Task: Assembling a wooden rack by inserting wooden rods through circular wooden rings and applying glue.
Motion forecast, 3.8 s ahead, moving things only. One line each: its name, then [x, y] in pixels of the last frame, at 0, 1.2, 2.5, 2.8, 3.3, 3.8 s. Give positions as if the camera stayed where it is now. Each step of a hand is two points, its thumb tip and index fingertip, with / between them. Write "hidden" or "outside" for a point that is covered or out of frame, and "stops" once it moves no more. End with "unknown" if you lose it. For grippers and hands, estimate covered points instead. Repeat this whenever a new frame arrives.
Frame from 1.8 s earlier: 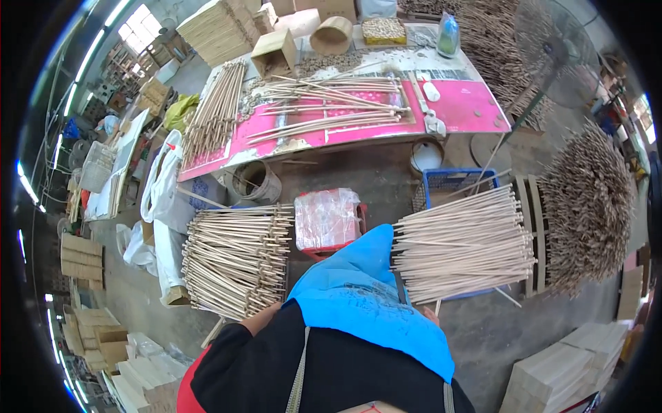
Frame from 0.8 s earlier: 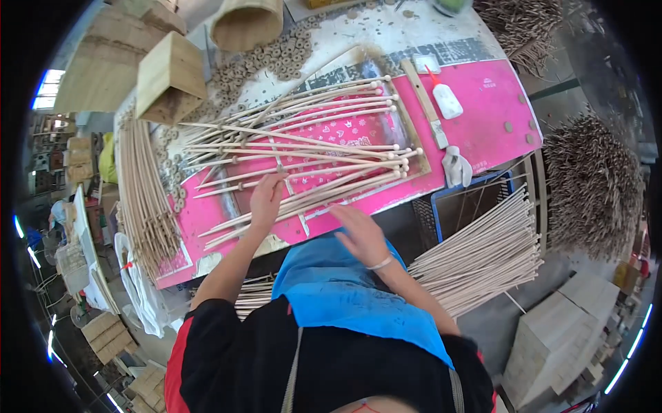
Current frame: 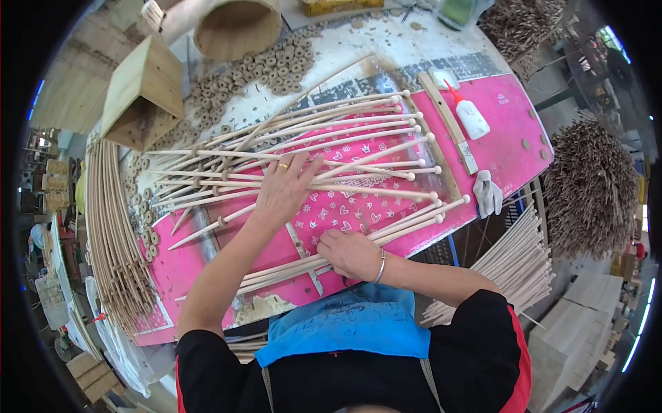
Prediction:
bunch of ball-tipped wooden rods: [331, 257] [367, 174] [390, 166] [379, 153] [320, 168] [285, 206]
loose pile of ball-tipped wooden rods: [300, 134] [280, 135] stops
handful of wooden rings: hidden [264, 84] [278, 82] [248, 73] [223, 111] [194, 156]
left hand: [308, 186]/[321, 155] [271, 86]/[266, 72] [287, 87]/[284, 75] [233, 68]/[248, 62] [220, 96]/[224, 90] [186, 140]/[190, 130]
right hand: [332, 260]/[324, 248] [407, 267]/[406, 259] [404, 246]/[405, 243] [402, 247]/[400, 234] [370, 255]/[371, 240] [361, 275]/[355, 258]

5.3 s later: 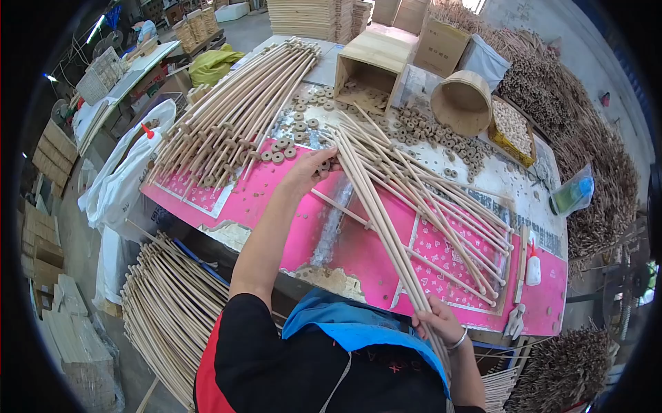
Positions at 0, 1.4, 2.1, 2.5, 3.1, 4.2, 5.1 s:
bunch of ball-tipped wooden rods: [395, 248] [403, 213] [402, 212] [398, 211] [396, 201] [396, 214] [398, 205]
handful of wooden rings: [324, 167] [307, 151] [307, 153] [302, 154] [342, 185] [299, 154] [305, 148]
left hand: [333, 147]/[339, 153] [302, 124]/[319, 135] [305, 128]/[319, 140] [295, 131]/[313, 139] [346, 160]/[359, 172] [290, 135]/[304, 132] [319, 147]/[312, 140]
right hand: [419, 313]/[413, 302] [443, 271]/[443, 260] [435, 272]/[439, 261] [432, 271]/[435, 259] [415, 228]/[418, 222] [441, 263]/[439, 262] [436, 234]/[433, 231]

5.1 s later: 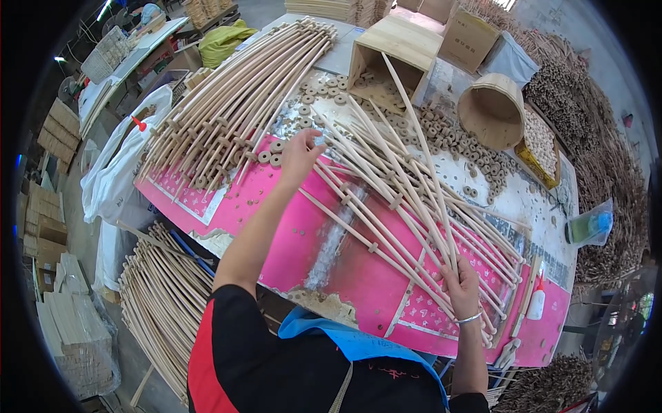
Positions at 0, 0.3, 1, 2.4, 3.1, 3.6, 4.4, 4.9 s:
bunch of ball-tipped wooden rods: [408, 227] [409, 224] [403, 233] [400, 240] [388, 242] [390, 243] [383, 241] [414, 267]
handful of wooden rings: [309, 148] [317, 145] [299, 145] [309, 170] [293, 154] [301, 160] [285, 141] hidden
left hand: [325, 149]/[318, 139] [327, 149]/[324, 138] [303, 123]/[311, 127] [315, 157]/[320, 143] [291, 140]/[295, 124] [300, 133]/[297, 123] [297, 144]/[296, 118] [338, 167]/[352, 145]
right hand: [444, 265]/[442, 261] [450, 268]/[448, 261] [446, 268]/[446, 263] [442, 251]/[446, 237] [438, 308]/[436, 290] [426, 290]/[425, 272] [435, 302]/[431, 285] [404, 246]/[404, 239]

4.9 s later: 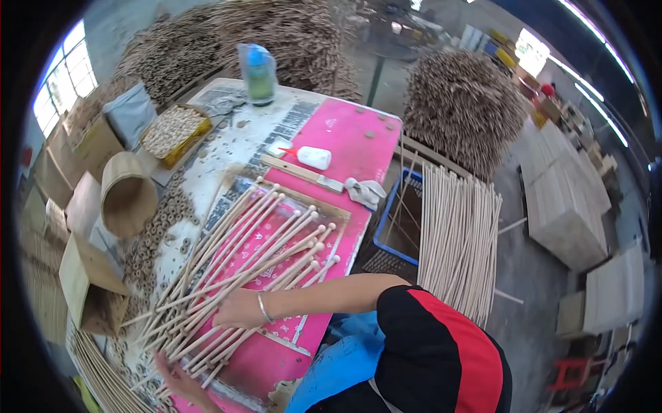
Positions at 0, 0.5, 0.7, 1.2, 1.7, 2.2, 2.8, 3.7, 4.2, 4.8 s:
bunch of ball-tipped wooden rods: [248, 315] [252, 318] [253, 320] [255, 319] [242, 311] [240, 305] [244, 325] [255, 292] [239, 285] [238, 292]
loose pile of ball-tipped wooden rods: [212, 258] [212, 258] [212, 258] [209, 266] [206, 267] [211, 267] [196, 272] [176, 246] [171, 250] [171, 250]
left hand: [171, 362]/[152, 349] [181, 323]/[177, 312] [162, 276]/[157, 266] [194, 305]/[176, 276] [193, 288]/[175, 264] [211, 298]/[194, 255] [194, 278]/[193, 248] [207, 270]/[189, 239] [232, 346]/[208, 308] [235, 321]/[213, 294]
right hand: [226, 326]/[221, 324] [252, 303]/[240, 303] [254, 311]/[239, 311] [305, 313]/[274, 305] [284, 293]/[243, 261] [281, 284]/[249, 272] [280, 290]/[265, 288] [278, 273]/[251, 271] [281, 248]/[265, 229] [279, 264]/[261, 247]

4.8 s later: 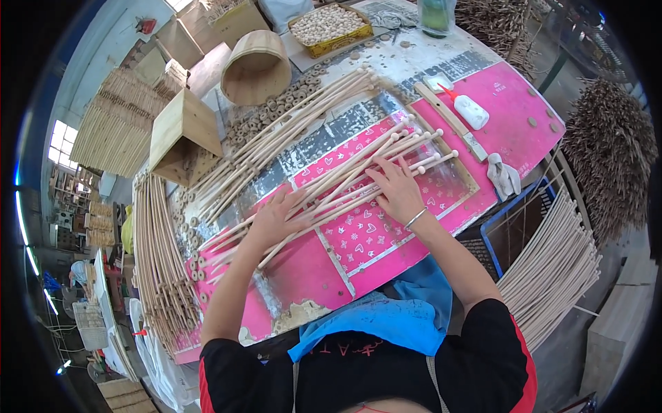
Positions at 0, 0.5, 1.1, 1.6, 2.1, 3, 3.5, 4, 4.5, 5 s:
bunch of ball-tipped wooden rods: [326, 201] [333, 217] [347, 237] [355, 231] [352, 230] [355, 235] [358, 238] [359, 253] [365, 248] [365, 258]
left hand: [307, 226]/[300, 191] [319, 255]/[330, 227] [316, 197]/[316, 170] [334, 168]/[343, 149] [327, 146]/[334, 134] [345, 155]/[355, 140] [359, 215]/[369, 188] [346, 178]/[357, 156] [349, 169]/[353, 143] [358, 232]/[375, 208]
right hand: [380, 195]/[371, 170] [375, 222]/[366, 201] [392, 230]/[377, 217] [386, 235]/[374, 223] [386, 236]/[373, 221] [387, 237]/[375, 224] [387, 231]/[380, 224] [394, 243]/[385, 232] [396, 240]/[388, 229] [396, 253]/[389, 247]

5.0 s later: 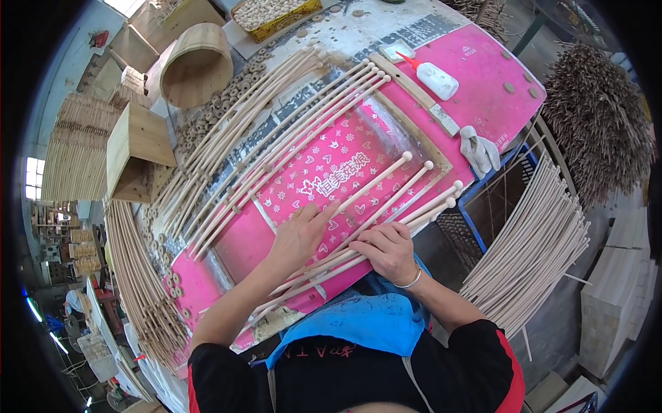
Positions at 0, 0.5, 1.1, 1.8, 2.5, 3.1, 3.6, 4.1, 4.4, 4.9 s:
bunch of ball-tipped wooden rods: [331, 258] [342, 266] [321, 188] [312, 191] [310, 198] [308, 194] [300, 189] [293, 174] [292, 166] [290, 165]
left hand: [321, 229]/[336, 202] [352, 244]/[365, 207] [322, 148]/[336, 124] [293, 252]/[280, 215] [290, 260]/[289, 238] [294, 219]/[293, 200] [272, 209]/[278, 190] [275, 207]/[283, 185] stops
right hand: [364, 249]/[355, 244] [364, 268]/[353, 263] [351, 172]/[340, 172] [372, 170]/[361, 167] [384, 164]/[375, 164] [394, 160]/[379, 149] [393, 160]/[379, 152] [374, 139]/[371, 135] [374, 132]/[372, 130] [374, 123]/[373, 119]

